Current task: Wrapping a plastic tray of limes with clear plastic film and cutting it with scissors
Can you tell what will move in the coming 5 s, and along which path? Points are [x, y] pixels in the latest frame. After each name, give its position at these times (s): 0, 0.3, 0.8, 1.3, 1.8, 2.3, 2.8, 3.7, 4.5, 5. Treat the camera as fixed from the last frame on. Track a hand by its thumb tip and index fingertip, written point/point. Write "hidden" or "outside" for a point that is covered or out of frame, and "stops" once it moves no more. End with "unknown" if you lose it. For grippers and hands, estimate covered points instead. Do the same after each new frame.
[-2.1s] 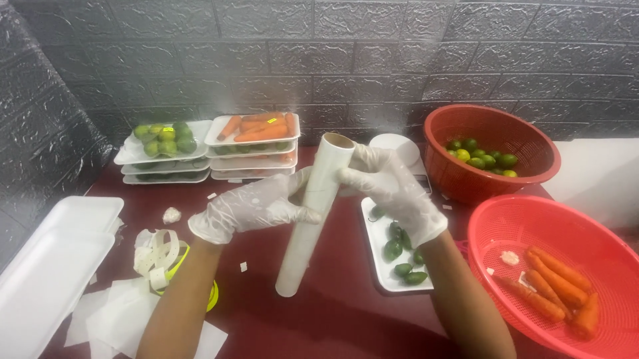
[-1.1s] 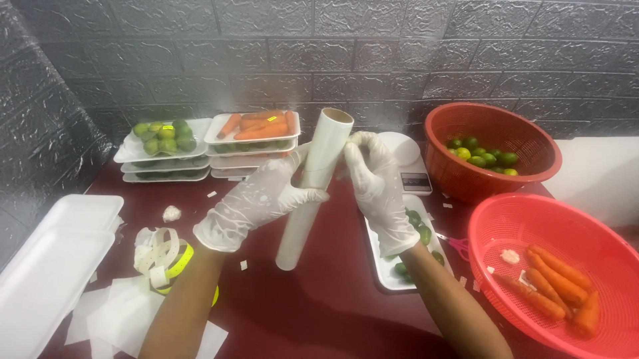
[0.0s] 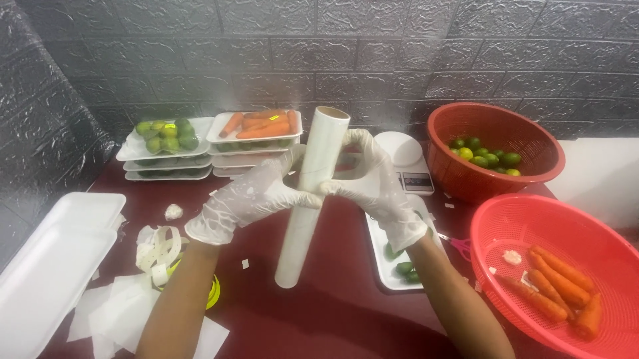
roll of clear plastic film: [310, 196] [306, 198] [306, 198] [299, 190] [298, 190] [295, 188] [297, 175] [288, 164] [293, 160] [282, 158]
left hand: [347, 198]/[332, 150] [344, 197]/[328, 141] [340, 198]/[324, 131] [326, 201]/[310, 146] [321, 190]/[312, 145] [320, 184]/[310, 139] [311, 176]/[305, 140] [307, 161]/[296, 124] [312, 170]/[299, 125] [298, 162]/[289, 115]
right hand: [313, 190]/[331, 143] [318, 176]/[331, 136] [317, 182]/[336, 127] [349, 141]/[350, 126] [348, 135]/[345, 137] [316, 171]/[327, 140] [320, 168]/[318, 168] [313, 176]/[304, 177] [297, 189]/[309, 183] [303, 184]/[304, 184]

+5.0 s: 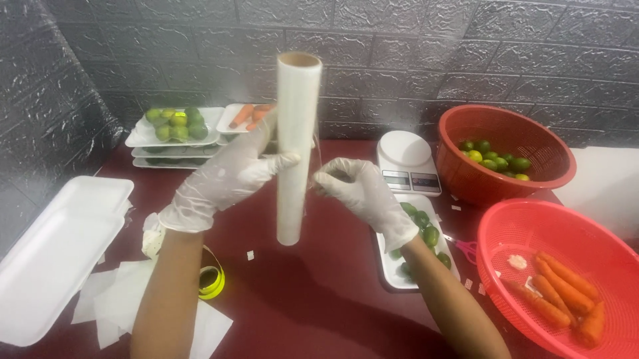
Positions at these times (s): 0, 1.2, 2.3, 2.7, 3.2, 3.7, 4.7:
roll of clear plastic film: [295, 152] [295, 158] [281, 147] [270, 150] [264, 143] [250, 140] [226, 133]
left hand: [313, 156]/[304, 109] [313, 140]/[295, 99] [312, 123]/[294, 104] [310, 133]/[283, 108] [298, 137]/[273, 102] [285, 136]/[258, 100] [258, 120]/[228, 85]
right hand: [314, 179]/[314, 179] [306, 195]/[305, 186] [312, 174]/[306, 177] [297, 205]/[300, 181] [295, 204]/[291, 196] [290, 227]/[285, 201] [287, 235]/[294, 217]

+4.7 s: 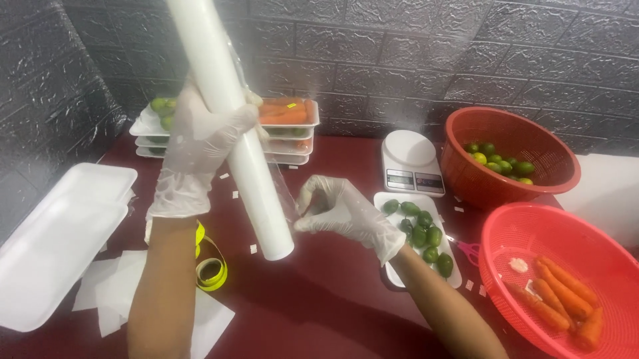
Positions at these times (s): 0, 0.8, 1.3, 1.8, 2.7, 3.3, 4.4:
roll of clear plastic film: [236, 125] [312, 182] [311, 187] [315, 171] [290, 176] [266, 145] [231, 132]
left hand: [269, 113]/[240, 75] [351, 194]/[349, 162] [355, 191]/[349, 159] [352, 177]/[341, 138] [356, 173]/[331, 137] [304, 133]/[281, 109] [272, 111]/[247, 89]
right hand: [293, 230]/[300, 213] [358, 133]/[347, 139] [360, 137]/[355, 146] [397, 121]/[391, 127] [390, 121]/[363, 125] [285, 236]/[274, 212] [285, 226]/[283, 219]

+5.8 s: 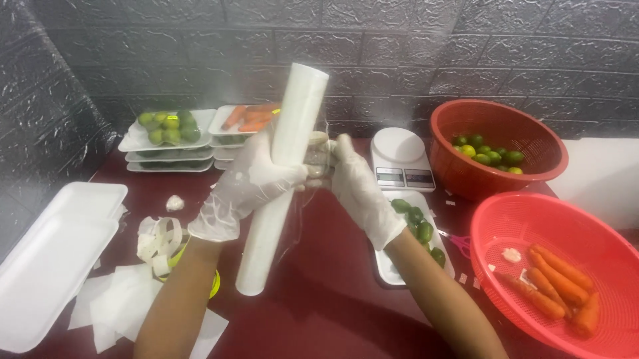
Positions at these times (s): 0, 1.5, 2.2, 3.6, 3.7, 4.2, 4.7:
roll of clear plastic film: [281, 179] [317, 169] [295, 160] [235, 218] [244, 237] [235, 278] [227, 282]
left hand: [323, 165]/[308, 125] [338, 171]/[309, 123] [328, 155]/[298, 127] [271, 180]/[242, 159] [261, 201]/[238, 185] [251, 246]/[222, 234] [273, 218]/[277, 205]
right hand: [338, 135]/[304, 145] [398, 113]/[386, 117] [419, 105]/[406, 111] [445, 123]/[435, 131] [419, 151]/[414, 156] [349, 201]/[353, 195] [339, 214]/[350, 202]

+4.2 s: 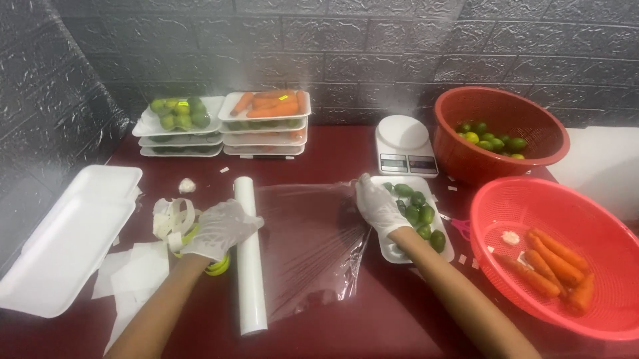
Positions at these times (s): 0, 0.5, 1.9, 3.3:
left hand: [265, 223]/[237, 212] [284, 199]/[288, 187] [336, 181]/[333, 176] [346, 177]/[345, 163]
right hand: [357, 185]/[360, 180] [346, 197]/[357, 185] [348, 195]/[354, 188] [350, 261]/[340, 252]

